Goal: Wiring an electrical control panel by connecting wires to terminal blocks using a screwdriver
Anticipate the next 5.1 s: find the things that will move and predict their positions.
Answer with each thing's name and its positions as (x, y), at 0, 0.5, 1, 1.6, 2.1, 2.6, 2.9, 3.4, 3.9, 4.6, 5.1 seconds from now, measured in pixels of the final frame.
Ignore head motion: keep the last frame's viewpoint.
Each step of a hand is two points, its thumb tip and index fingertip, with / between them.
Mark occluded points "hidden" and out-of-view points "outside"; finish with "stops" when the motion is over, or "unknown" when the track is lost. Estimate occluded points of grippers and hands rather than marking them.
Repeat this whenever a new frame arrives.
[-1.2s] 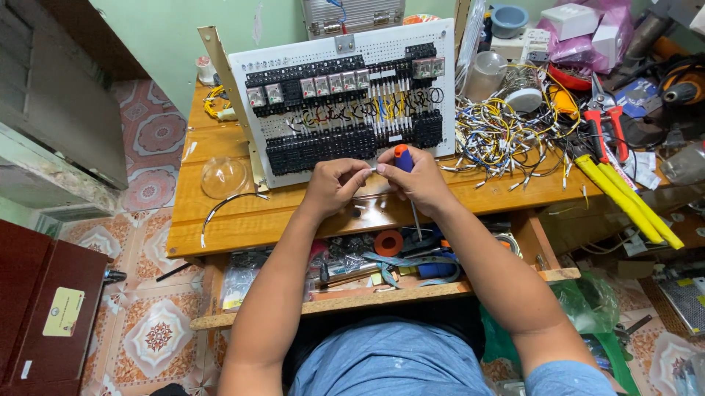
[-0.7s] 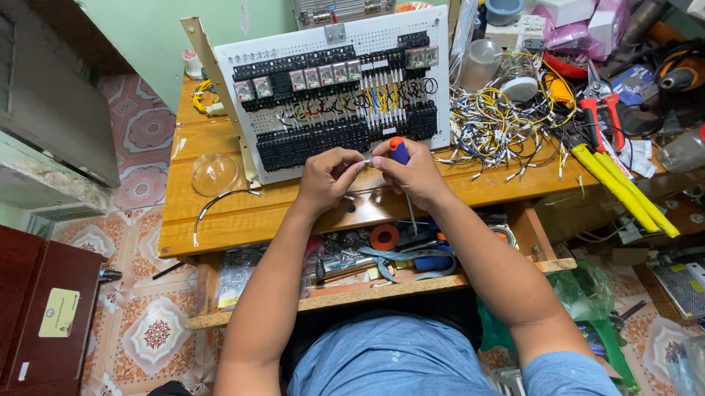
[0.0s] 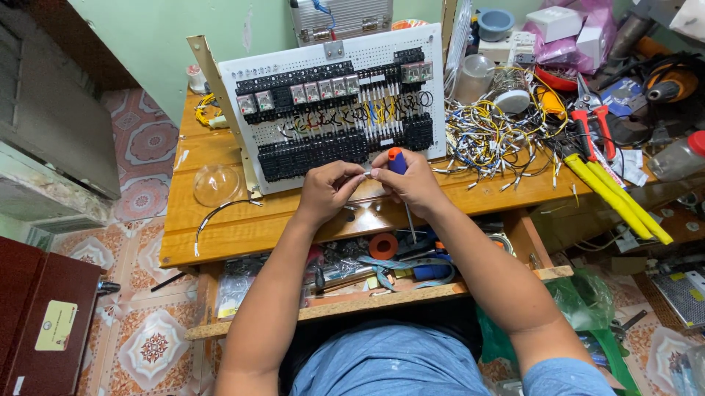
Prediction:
blue and orange screwdriver: (398, 164) (399, 163) (418, 150) (406, 159) (394, 168) (396, 166) (398, 179) (399, 163) (399, 162) (390, 174) (391, 171)
short black wire with white sleeves: (367, 174) (367, 171) (368, 153) (367, 160) (365, 168) (364, 172) (368, 172) (368, 172) (369, 175) (357, 170) (356, 169)
left hand: (363, 175)/(366, 171) (364, 173)/(366, 167) (361, 176)/(362, 159) (366, 175)/(364, 163) (365, 172)/(363, 161) (360, 172)/(363, 168) (364, 174)/(365, 173) (363, 176)/(367, 173) (366, 180)/(368, 175) (357, 167)/(358, 163) (354, 165)/(355, 163)
right hand: (373, 175)/(374, 165) (374, 172)/(376, 163) (390, 151)/(394, 146) (380, 162)/(380, 156) (373, 175)/(372, 167) (373, 173)/(376, 176) (377, 167)/(379, 173) (374, 160)/(379, 170) (371, 159)/(376, 167) (365, 184)/(364, 177) (366, 174)/(366, 180)

